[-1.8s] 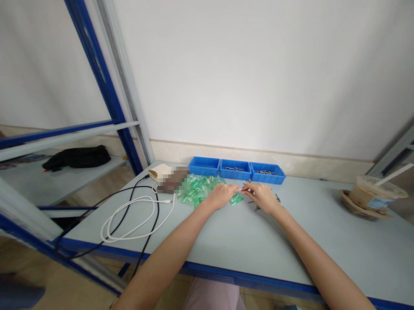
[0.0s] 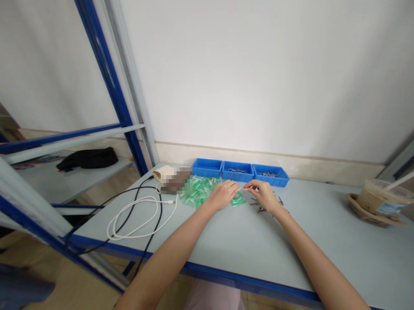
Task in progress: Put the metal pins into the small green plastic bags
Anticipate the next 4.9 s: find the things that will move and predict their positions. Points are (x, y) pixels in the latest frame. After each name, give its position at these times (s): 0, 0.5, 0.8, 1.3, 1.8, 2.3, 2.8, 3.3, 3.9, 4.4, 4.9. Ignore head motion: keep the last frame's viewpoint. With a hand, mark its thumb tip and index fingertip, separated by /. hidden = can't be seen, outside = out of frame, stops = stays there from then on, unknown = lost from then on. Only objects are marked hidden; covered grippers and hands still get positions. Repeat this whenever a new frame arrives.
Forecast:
small metal pin: (242, 189) (242, 191) (243, 190) (242, 190) (242, 190) (242, 190) (242, 190) (242, 190) (242, 191) (241, 189) (246, 167)
left hand: (240, 190)/(237, 192) (241, 192)/(236, 194) (240, 192)/(237, 193) (240, 191)/(238, 192) (240, 190)/(238, 193) (241, 190)/(238, 194) (240, 190)/(238, 193) (240, 191)/(236, 195) (241, 191)/(238, 195) (240, 187)/(233, 198) (239, 187)/(231, 199)
right hand: (245, 187)/(244, 190) (244, 191)/(245, 193) (244, 191)/(243, 192) (244, 192)/(242, 191) (244, 191)/(243, 193) (243, 192)/(242, 192) (243, 193)/(242, 192) (243, 193)/(244, 192) (243, 193)/(244, 195) (243, 191)/(243, 193) (247, 166)/(245, 167)

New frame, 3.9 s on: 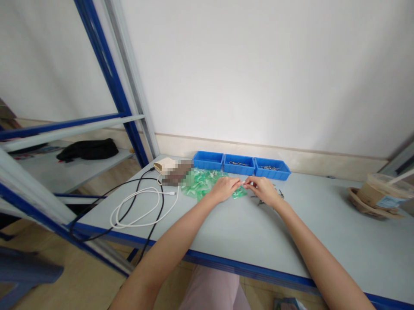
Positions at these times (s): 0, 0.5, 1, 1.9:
small metal pin: (243, 183) (242, 181) (247, 160) hidden
right hand: (244, 185)/(245, 187) (244, 183)/(244, 186) (248, 159)/(247, 160) (248, 178)/(250, 179)

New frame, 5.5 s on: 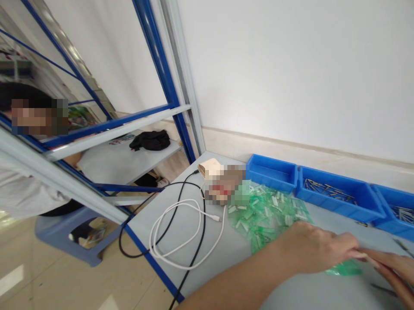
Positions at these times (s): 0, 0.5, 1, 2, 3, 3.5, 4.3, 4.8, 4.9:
small metal pin: (364, 256) (363, 255) (359, 256) (354, 247) (359, 251) (360, 250) hidden hidden hidden
left hand: (368, 261)/(344, 246) (366, 261)/(341, 247) (360, 259)/(333, 247) (352, 250)/(333, 239) (360, 255)/(337, 245) (360, 255)/(340, 240) (332, 220)/(310, 229) (337, 230)/(312, 229) (338, 231)/(312, 230)

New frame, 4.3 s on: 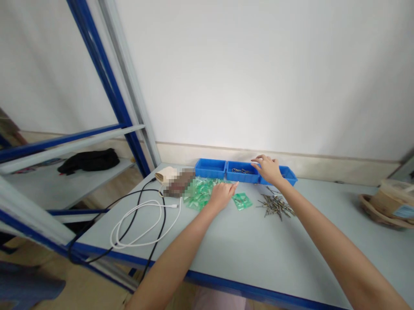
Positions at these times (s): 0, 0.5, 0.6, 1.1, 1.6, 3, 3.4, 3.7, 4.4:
left hand: (237, 184)/(232, 196) (240, 188)/(234, 196) (240, 189)/(234, 196) (245, 197)/(243, 194) (246, 195)/(243, 191) (247, 196)/(240, 197) (247, 196)/(240, 197) (245, 194)/(241, 195) (244, 193)/(240, 195)
right hand: (253, 163)/(253, 163) (258, 187)/(256, 187) (259, 188)/(257, 189) (248, 194)/(247, 194) stops

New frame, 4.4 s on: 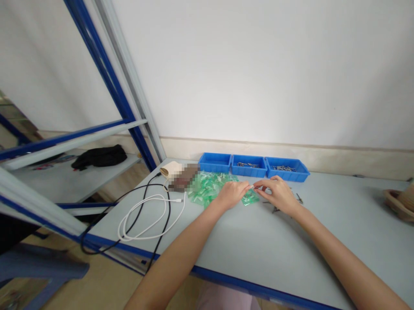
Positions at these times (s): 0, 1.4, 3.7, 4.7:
right hand: (255, 190)/(254, 188) (256, 189)/(255, 191) (274, 189)/(273, 190) (277, 186)/(277, 187)

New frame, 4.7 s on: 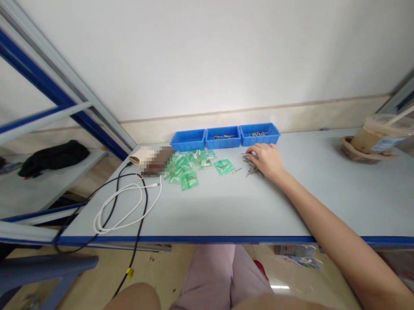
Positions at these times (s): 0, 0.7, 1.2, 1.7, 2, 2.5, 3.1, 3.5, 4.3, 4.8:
right hand: (248, 154)/(249, 154) (247, 157)/(247, 157) (244, 154)/(240, 156) (238, 157)/(234, 159) (240, 154)/(236, 157) (238, 158)/(237, 159) (239, 160)/(238, 161) stops

